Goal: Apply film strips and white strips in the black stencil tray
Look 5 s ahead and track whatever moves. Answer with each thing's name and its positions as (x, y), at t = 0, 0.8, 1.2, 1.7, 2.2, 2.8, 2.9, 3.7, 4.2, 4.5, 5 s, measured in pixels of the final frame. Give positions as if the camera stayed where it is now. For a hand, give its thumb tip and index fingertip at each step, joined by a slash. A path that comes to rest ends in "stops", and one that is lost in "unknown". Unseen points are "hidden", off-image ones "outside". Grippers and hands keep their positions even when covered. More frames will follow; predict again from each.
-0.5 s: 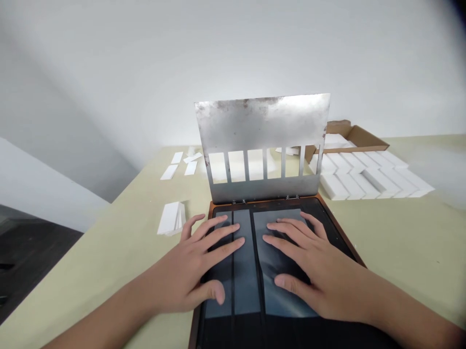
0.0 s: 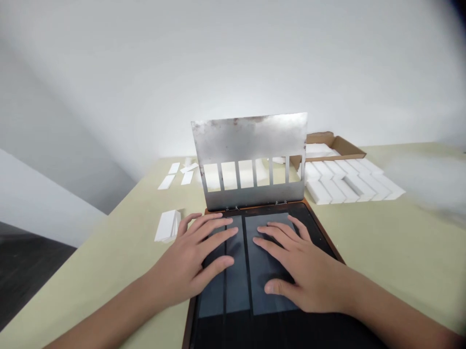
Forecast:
translucent film strip: hidden hidden hidden (261, 260) (262, 260) (263, 255) (263, 254) (264, 250) stops
translucent film strip: hidden hidden hidden (289, 262) (288, 259) (285, 257) (284, 256) (280, 254) (282, 254) (280, 253) (281, 250)
translucent film strip: (275, 262) (292, 259) (293, 259) (302, 260) (303, 259) (301, 257) (301, 257) (300, 253) stops
left hand: (230, 262)/(239, 233) (275, 298)/(263, 231) (272, 298)/(262, 232) (266, 297)/(262, 231) (264, 249)/(258, 233) (257, 240)/(262, 225) (256, 240)/(259, 225) (255, 240)/(255, 226) (278, 276)/(285, 246) (282, 298)/(292, 264) (275, 299)/(294, 265)
right hand: (267, 291)/(254, 244) (283, 281)/(270, 226) (282, 280)/(271, 226) (287, 285)/(272, 226) (293, 290)/(278, 228) (290, 290)/(274, 232) (288, 286)/(274, 232) (295, 259)/(284, 224) (298, 269)/(282, 222) (302, 280)/(282, 221) (307, 282)/(283, 221)

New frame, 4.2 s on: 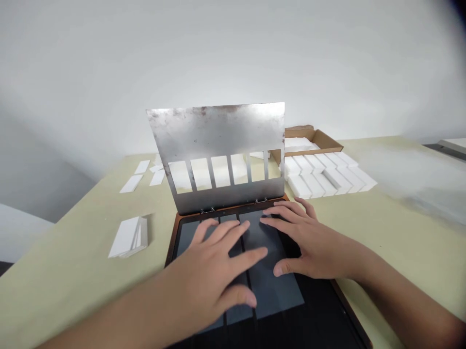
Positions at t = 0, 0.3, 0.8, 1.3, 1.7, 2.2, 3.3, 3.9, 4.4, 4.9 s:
left hand: (253, 287)/(263, 251) (257, 313)/(270, 271) (250, 315)/(271, 273) (247, 313)/(271, 270) (245, 267)/(266, 241) (251, 264)/(259, 246) (244, 253)/(254, 239) (243, 251)/(251, 236) stops
right hand: (275, 277)/(261, 225) (280, 287)/(261, 223) (286, 289)/(262, 223) (278, 275)/(264, 222) (275, 237)/(266, 224) (272, 237)/(264, 221) (275, 230)/(262, 216) (273, 233)/(260, 221) (270, 242)/(257, 224) (270, 244)/(256, 223)

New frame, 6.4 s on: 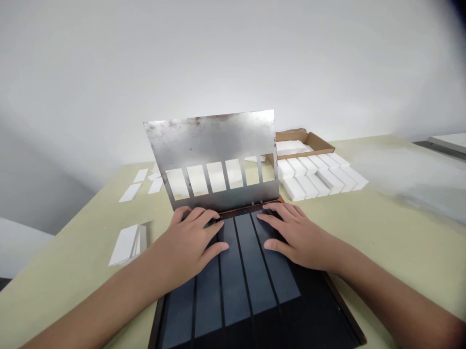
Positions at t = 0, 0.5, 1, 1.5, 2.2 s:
left hand: (225, 242)/(225, 228) (223, 244)/(224, 230) (174, 278)/(194, 249) (176, 340)/(202, 271) outside/(222, 308)
right hand: (265, 243)/(258, 218) (264, 242)/(258, 217) (264, 239)/(256, 215) (267, 232)/(255, 214) (262, 246)/(250, 221)

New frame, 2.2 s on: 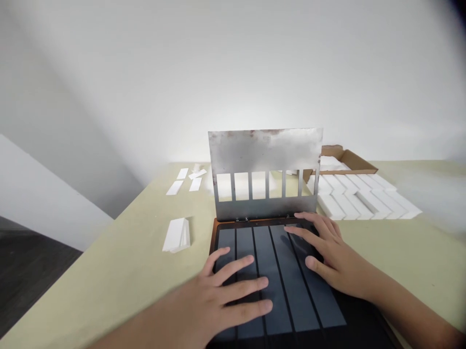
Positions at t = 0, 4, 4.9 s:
white strip: (174, 235) (176, 237) (217, 276)
left hand: outside/(275, 309) (180, 251)/(178, 213) (207, 313)/(228, 244)

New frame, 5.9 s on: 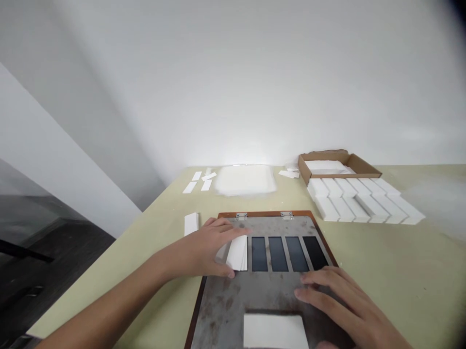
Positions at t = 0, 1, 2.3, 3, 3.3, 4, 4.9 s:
white strip: (237, 252) (257, 251) (297, 252) stops
left hand: (233, 279)/(250, 234) (258, 279)/(266, 230) (295, 271)/(303, 234) (277, 266)/(289, 244) (276, 265)/(287, 249) (276, 258)/(282, 262) (254, 267)/(263, 244)
right hand: (309, 344)/(302, 298) (308, 339)/(302, 296) (310, 270)/(301, 228) (308, 264)/(300, 225) (308, 265)/(300, 226) (308, 264)/(299, 230) (310, 264)/(300, 231)

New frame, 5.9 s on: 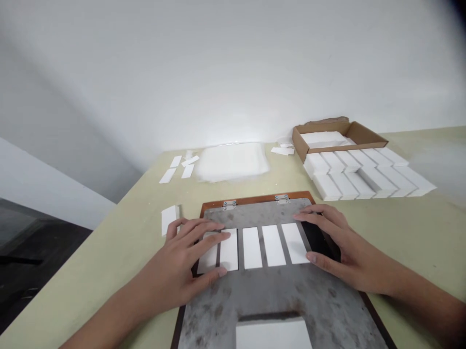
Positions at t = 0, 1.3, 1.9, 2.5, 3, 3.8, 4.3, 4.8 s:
hinged metal stencil lid: (265, 269) (265, 269) (265, 269) (265, 269) (265, 269) (265, 269) (265, 269) (266, 255)
left hand: (219, 263)/(229, 237) (196, 262)/(209, 251) (199, 260)/(208, 256) (228, 260)/(240, 249) (263, 268)/(274, 245) unknown
right hand: (310, 253)/(298, 219) (311, 253)/(298, 219) (310, 253)/(298, 220) (311, 270)/(295, 230) (315, 269)/(309, 210) (337, 268)/(302, 233) (368, 228)/(333, 204) outside/(433, 227)

